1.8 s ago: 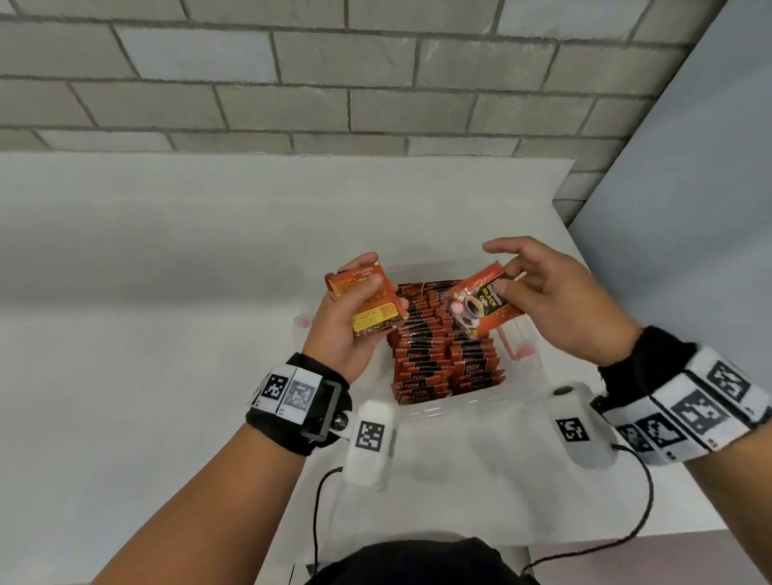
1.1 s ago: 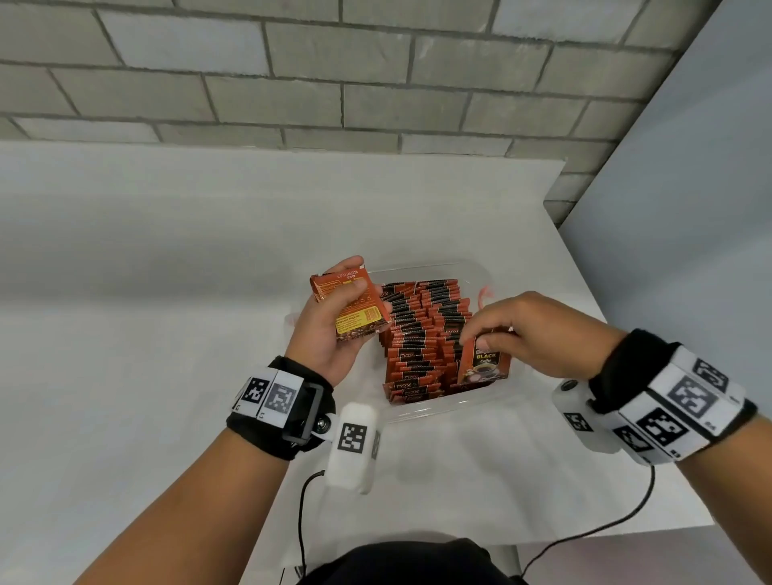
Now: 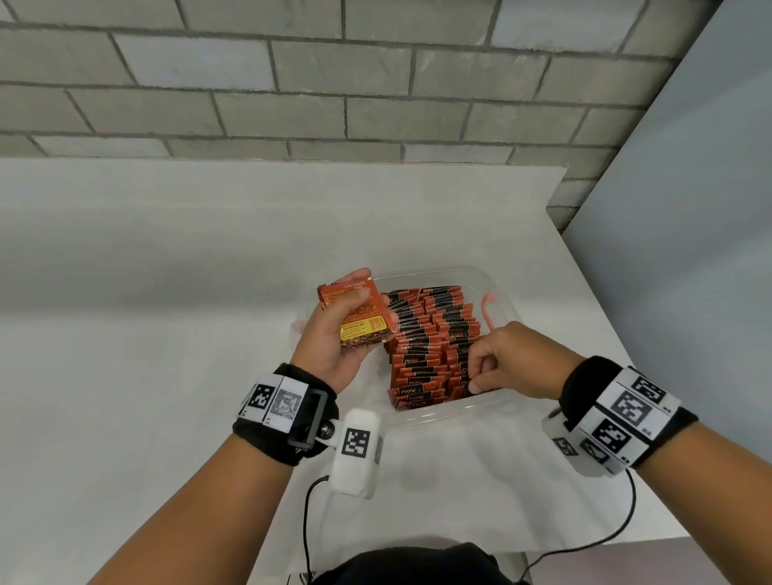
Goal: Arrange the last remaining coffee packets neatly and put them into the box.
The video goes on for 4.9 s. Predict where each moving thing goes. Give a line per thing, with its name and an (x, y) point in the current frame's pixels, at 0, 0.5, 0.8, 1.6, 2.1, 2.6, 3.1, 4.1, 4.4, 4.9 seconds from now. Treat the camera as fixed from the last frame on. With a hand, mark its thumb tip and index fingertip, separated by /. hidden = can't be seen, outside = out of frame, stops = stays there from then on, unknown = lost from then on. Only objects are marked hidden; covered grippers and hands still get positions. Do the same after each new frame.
stack of orange coffee packets: (357, 312) (384, 315) (387, 319) (389, 310) (365, 308) (356, 310) (358, 310) (397, 311) (385, 319) (370, 304)
orange coffee packet: hidden (404, 316) (416, 283) (440, 330) (485, 319) (484, 372) (474, 387) hidden hidden hidden
orange coffee packet: hidden hidden hidden hidden hidden hidden hidden (414, 319) (420, 286) (409, 321)
left hand: (367, 292)/(371, 272) (407, 305)/(413, 270) (364, 265)/(409, 281) (424, 315)/(423, 272) (381, 291)/(383, 264) (371, 294)/(373, 269) (374, 293)/(375, 269) (421, 309)/(424, 278) (390, 287)/(403, 278) (404, 316)/(401, 269)
right hand: (466, 387)/(475, 385) (420, 318)/(422, 282) (442, 296)/(450, 291) (451, 299)/(425, 290) (495, 308)/(481, 299) (487, 358)/(465, 360) (477, 381)/(459, 382) (431, 314)/(434, 267) (436, 301)/(446, 294) (433, 317)/(429, 281)

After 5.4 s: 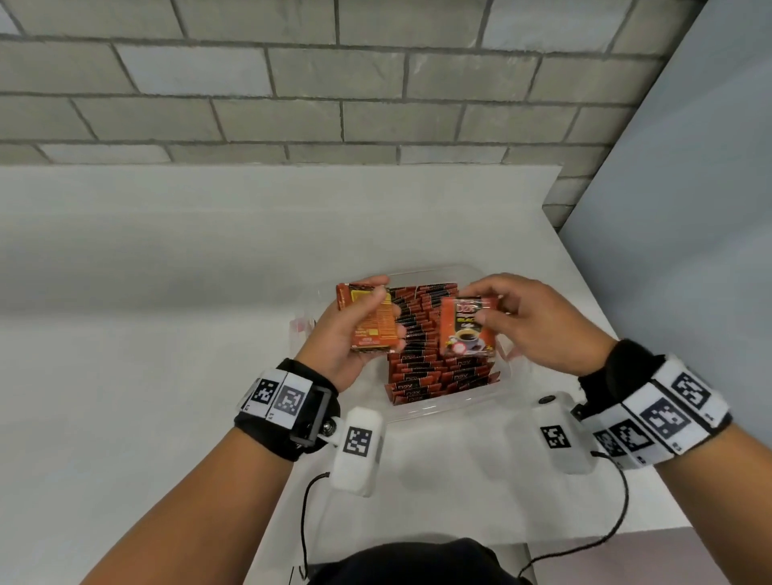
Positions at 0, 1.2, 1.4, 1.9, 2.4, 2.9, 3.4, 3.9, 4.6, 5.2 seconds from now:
stack of orange coffee packets: (370, 318) (365, 315) (363, 316) (376, 320) (363, 313) (381, 314) (350, 318) (356, 319) (356, 320) (374, 335)
orange coffee packet: hidden hidden hidden (400, 316) (400, 320) (421, 339) (427, 374) (474, 377) hidden hidden
left hand: (385, 293)/(392, 280) (385, 302)/(386, 277) (386, 299)/(383, 277) (392, 303)/(403, 283) (394, 306)/(400, 282) (419, 322)/(416, 286) (366, 291)/(367, 277) (373, 295)/(376, 281) (371, 295)/(375, 282) (396, 289)/(413, 299)
right hand: (473, 312)/(456, 299) (477, 377)/(469, 380) (479, 377)/(477, 377) (437, 325)/(436, 310) (409, 363)/(418, 343) (426, 313)/(414, 268) (434, 355)/(419, 350) (482, 365)/(472, 369) (482, 379)/(484, 376) (417, 318)/(415, 289)

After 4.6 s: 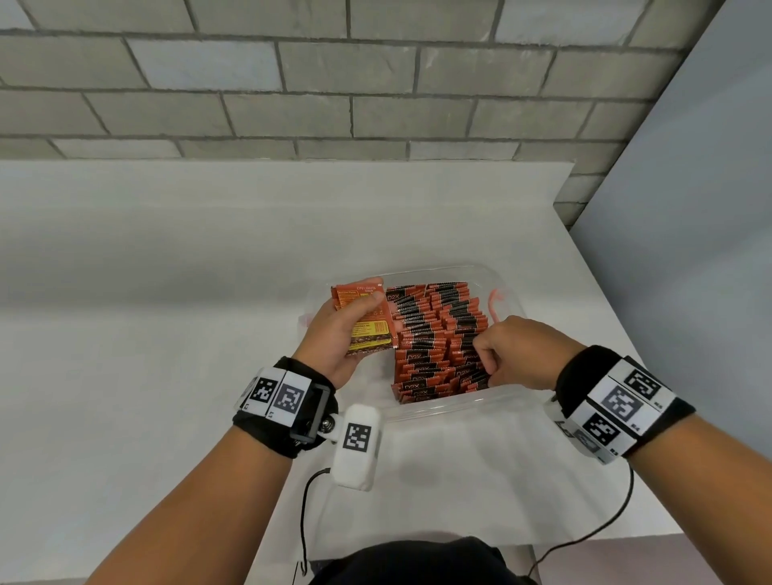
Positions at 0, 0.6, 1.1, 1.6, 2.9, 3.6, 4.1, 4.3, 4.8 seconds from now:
stack of orange coffee packets: (364, 317) (383, 332) (367, 315) (378, 312) (343, 315) (375, 314) (387, 301) (398, 306) (387, 294)
orange coffee packet: hidden (415, 321) (406, 300) (427, 310) hidden hidden hidden hidden hidden
orange coffee packet: hidden hidden hidden hidden hidden (414, 320) (420, 331) (433, 337) (434, 310)
left hand: (380, 292)/(384, 279) (406, 287)/(422, 297) (398, 306)/(401, 277) (415, 313)/(418, 284) (351, 289)/(361, 277) (388, 274)/(411, 290) (423, 321)/(421, 289) (438, 323)/(433, 293) (419, 318)/(415, 282)
right hand: (491, 378)/(494, 376) (427, 316)/(425, 287) (432, 295)/(434, 263) (437, 289)/(419, 281) (430, 387)/(425, 392) (424, 314)/(425, 298) (432, 308)/(427, 281) (437, 304)/(433, 301) (449, 294)/(445, 282)

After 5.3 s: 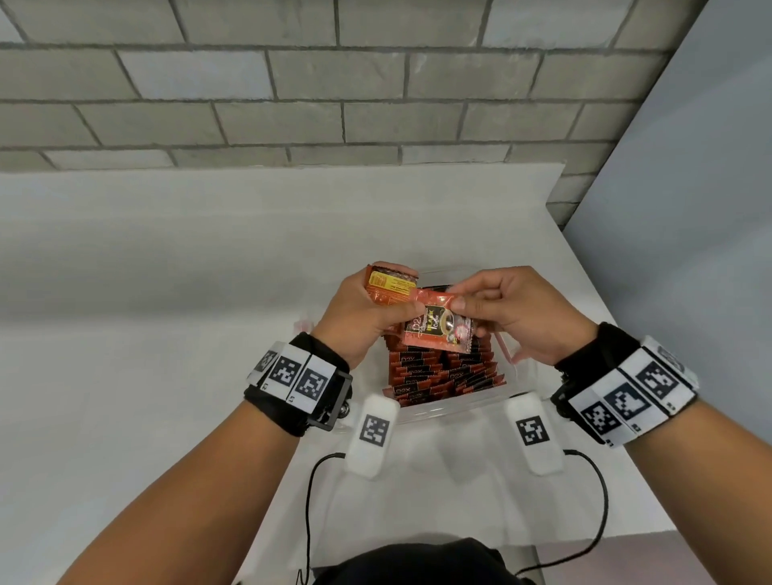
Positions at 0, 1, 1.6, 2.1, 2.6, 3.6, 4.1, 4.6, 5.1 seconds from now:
stack of orange coffee packets: (391, 288) (341, 283) (334, 297) (337, 300) (334, 297) (331, 295) (329, 296) (335, 297) (402, 298)
orange coffee packet: (438, 321) (486, 363) (485, 374) (486, 370) (480, 375) hidden hidden hidden hidden
left hand: (423, 306)/(413, 275) (344, 258)/(359, 259) (333, 273)/(350, 273) (340, 277)/(354, 279) (342, 275)/(351, 276) (340, 273)/(349, 275) (338, 275)/(348, 276) (334, 288)/(348, 279) (400, 285)/(404, 279)
right hand: (450, 302)/(443, 292) (477, 342)/(472, 342) (487, 363)/(482, 362) (495, 363)/(470, 369) (488, 366)/(462, 378) (485, 387)/(482, 388) (477, 382)/(475, 389) (479, 387)/(489, 380) (407, 287)/(410, 276)

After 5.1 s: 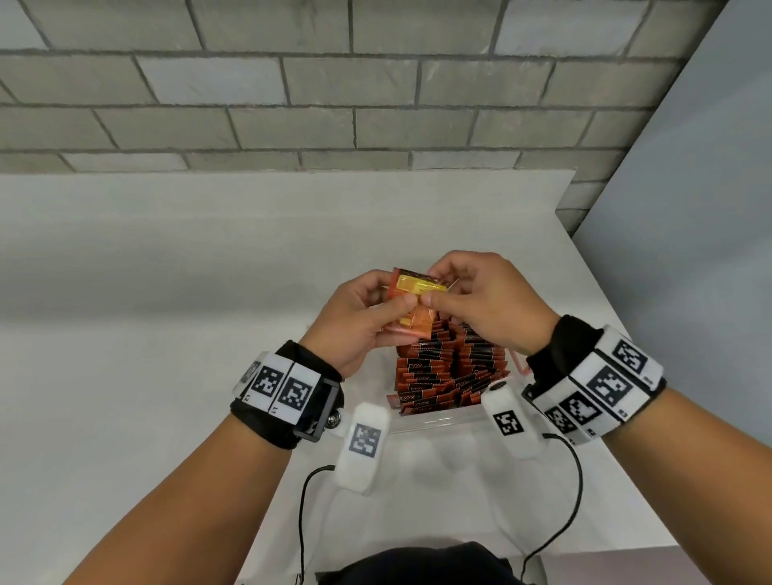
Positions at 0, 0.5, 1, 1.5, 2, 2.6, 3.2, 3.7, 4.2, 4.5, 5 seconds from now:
stack of orange coffee packets: (414, 304) (406, 304) (430, 363) (438, 392) (431, 405) hidden hidden hidden hidden hidden hidden
orange coffee packet: (338, 358) (338, 358) (338, 358) (338, 358) (338, 358) (338, 358) (338, 358) (338, 358) (338, 358) (280, 359) (366, 304)
left hand: (412, 290)/(416, 285) (399, 295)/(405, 275) (387, 297)/(387, 312) (403, 322)/(393, 342) (410, 324)/(408, 344) (414, 326)/(419, 345) (415, 317)/(434, 344) (281, 280)/(296, 288) (312, 342)/(308, 331) (314, 339)/(307, 331) (380, 321)/(371, 288)
right hand: (419, 293)/(421, 282) (427, 293)/(426, 255) (438, 350)/(439, 350) (443, 382)/(444, 386) (441, 393)/(429, 396) (443, 404)/(447, 400) (414, 385)/(424, 346) (367, 333)/(375, 315) (303, 334)/(313, 346) (321, 339)/(319, 343) (378, 289)/(366, 283)

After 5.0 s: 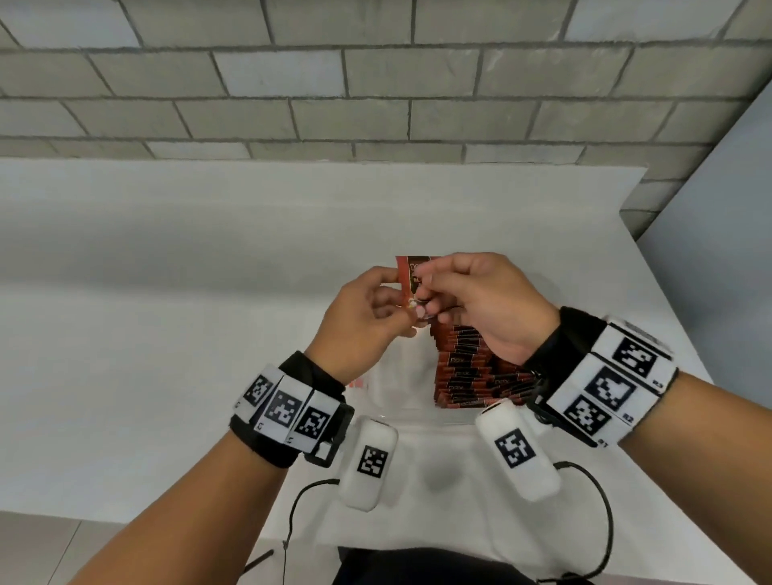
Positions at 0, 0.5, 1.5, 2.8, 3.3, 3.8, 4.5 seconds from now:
orange coffee packet: (417, 287) (530, 344) hidden hidden hidden hidden hidden
left hand: (423, 312)/(416, 279) (495, 340)/(500, 323) (465, 344)/(455, 343) (443, 304)/(456, 346) (439, 296)/(463, 333) (439, 290)/(460, 332) (437, 301)/(430, 353)
right hand: (423, 280)/(412, 274) (538, 309)/(513, 295) (537, 392)/(523, 398) (476, 365)/(472, 375) (474, 346)/(470, 345) (478, 348)/(481, 360) (500, 329)/(494, 333)

